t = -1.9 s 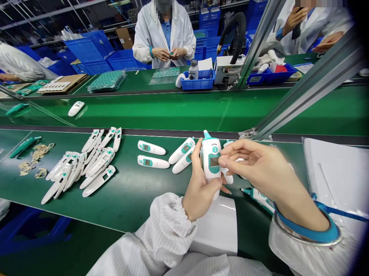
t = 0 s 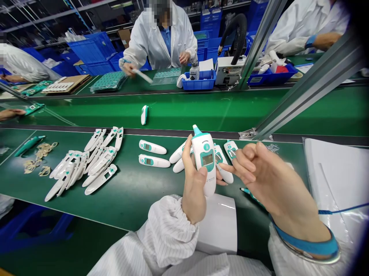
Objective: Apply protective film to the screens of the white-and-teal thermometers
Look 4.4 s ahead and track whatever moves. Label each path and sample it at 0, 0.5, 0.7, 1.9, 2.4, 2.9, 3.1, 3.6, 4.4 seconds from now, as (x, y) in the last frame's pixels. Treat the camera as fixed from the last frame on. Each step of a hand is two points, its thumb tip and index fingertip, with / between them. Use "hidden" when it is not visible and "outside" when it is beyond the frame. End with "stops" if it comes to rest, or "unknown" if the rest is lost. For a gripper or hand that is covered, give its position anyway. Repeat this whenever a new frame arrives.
left hand: (209, 162)/(187, 136) (226, 170)/(193, 138) (225, 166)/(192, 138) (220, 169)/(194, 137) (222, 172)/(196, 137) (223, 173)/(196, 137) (224, 172)/(196, 137) (212, 160)/(196, 136) (199, 153)/(201, 133)
right hand: (253, 143)/(252, 163) (254, 139)/(252, 161) (255, 141)/(251, 163) (213, 160)/(217, 156) (217, 155)/(220, 160) (216, 154)/(218, 159) (215, 155)/(217, 159) (213, 157)/(217, 161) (215, 147)/(200, 157)

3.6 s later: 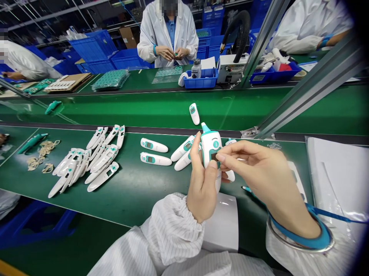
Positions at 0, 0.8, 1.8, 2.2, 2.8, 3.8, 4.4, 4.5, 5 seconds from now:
white-and-teal thermometer: (212, 156) (211, 163) (185, 107) (229, 111) stops
white-and-teal thermometer: (194, 113) (194, 113) (224, 114) (232, 131) (189, 185) (194, 182) stops
white film backing sheet: (220, 223) (220, 223) (220, 223) (220, 223) (219, 224) (218, 219) (217, 215) stops
left hand: (214, 158)/(198, 134) (202, 150)/(203, 131) (190, 96)/(188, 97) (227, 115)/(229, 121) (204, 189)/(196, 188) (208, 189)/(200, 188) (208, 186)/(199, 185) stops
right hand: (216, 154)/(220, 158) (217, 144)/(202, 155) (215, 115)/(215, 115) (229, 129)/(221, 131) (224, 205)/(225, 182) (221, 192)/(224, 197) (224, 192)/(220, 193) (225, 192)/(220, 193) (223, 190)/(222, 186)

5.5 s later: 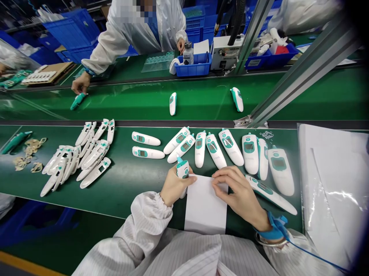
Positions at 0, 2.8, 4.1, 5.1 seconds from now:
white-and-teal thermometer: (183, 172) (176, 166) (201, 174) (202, 174)
white film backing sheet: (206, 204) (202, 215) stops
small clear screen film: hidden (214, 176) (203, 167) (204, 168)
left hand: (198, 178)/(190, 175) (164, 138)/(183, 146) (195, 160)/(203, 146) (204, 166)/(206, 149)
right hand: (214, 183)/(213, 186) (216, 173)/(220, 173) (207, 163)/(209, 164) (209, 166)/(212, 165)

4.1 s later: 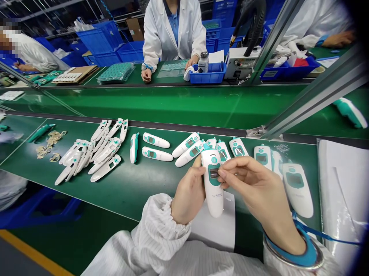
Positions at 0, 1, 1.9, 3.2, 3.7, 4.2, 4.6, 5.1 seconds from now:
white-and-teal thermometer: (213, 180) (215, 181) (200, 178) (133, 152) (153, 137) (183, 148) (194, 153) (200, 156)
white film backing sheet: (216, 224) (216, 224) (207, 232) (161, 75) (101, 47) stops
small clear screen film: (215, 174) (217, 175) (200, 167) (132, 141) (153, 127) (185, 137) (197, 144) (202, 148)
left hand: (208, 166)/(217, 152) (217, 172)/(220, 155) (196, 165)/(204, 149) (125, 141)/(136, 129) (142, 123)/(159, 105) (173, 136)/(189, 111) (196, 156)/(204, 118) (221, 155)/(210, 131)
right hand: (220, 169)/(222, 172) (223, 173)/(226, 172) (225, 229)/(225, 224) (172, 55)/(171, 59) (185, 92)/(176, 95) (330, 94)/(308, 148) unknown

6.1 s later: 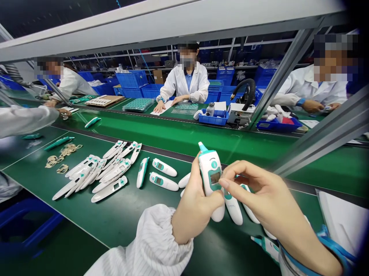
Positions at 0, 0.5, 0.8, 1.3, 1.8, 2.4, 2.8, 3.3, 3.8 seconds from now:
white-and-teal thermometer: (212, 182) (214, 187) (214, 188) (214, 187) (215, 187) (215, 186) (215, 187) (215, 186) (217, 195)
left hand: (230, 189)/(216, 158) (207, 170)/(215, 159) (206, 171)/(215, 160) (207, 171)/(217, 164) (207, 172)/(216, 163) (208, 171)/(217, 162) (208, 172)/(217, 164) (216, 177)/(217, 162) (211, 179)/(221, 165)
right hand: (218, 177)/(225, 185) (223, 175)/(227, 180) (218, 173)/(220, 180) (216, 171)/(219, 178) (218, 172)/(220, 177) (218, 172)/(221, 178) (219, 173)/(222, 178) (218, 173)/(221, 178) (242, 159)/(232, 163)

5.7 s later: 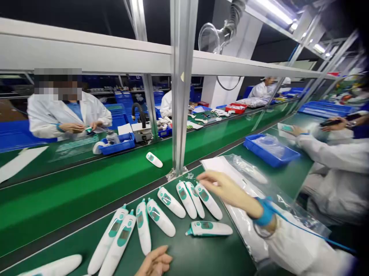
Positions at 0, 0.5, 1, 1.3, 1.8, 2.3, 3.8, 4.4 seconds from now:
white film backing sheet: hidden (245, 183) outside outside outside outside outside outside
right hand: (201, 181)/(198, 181) (251, 198)/(254, 191) unknown

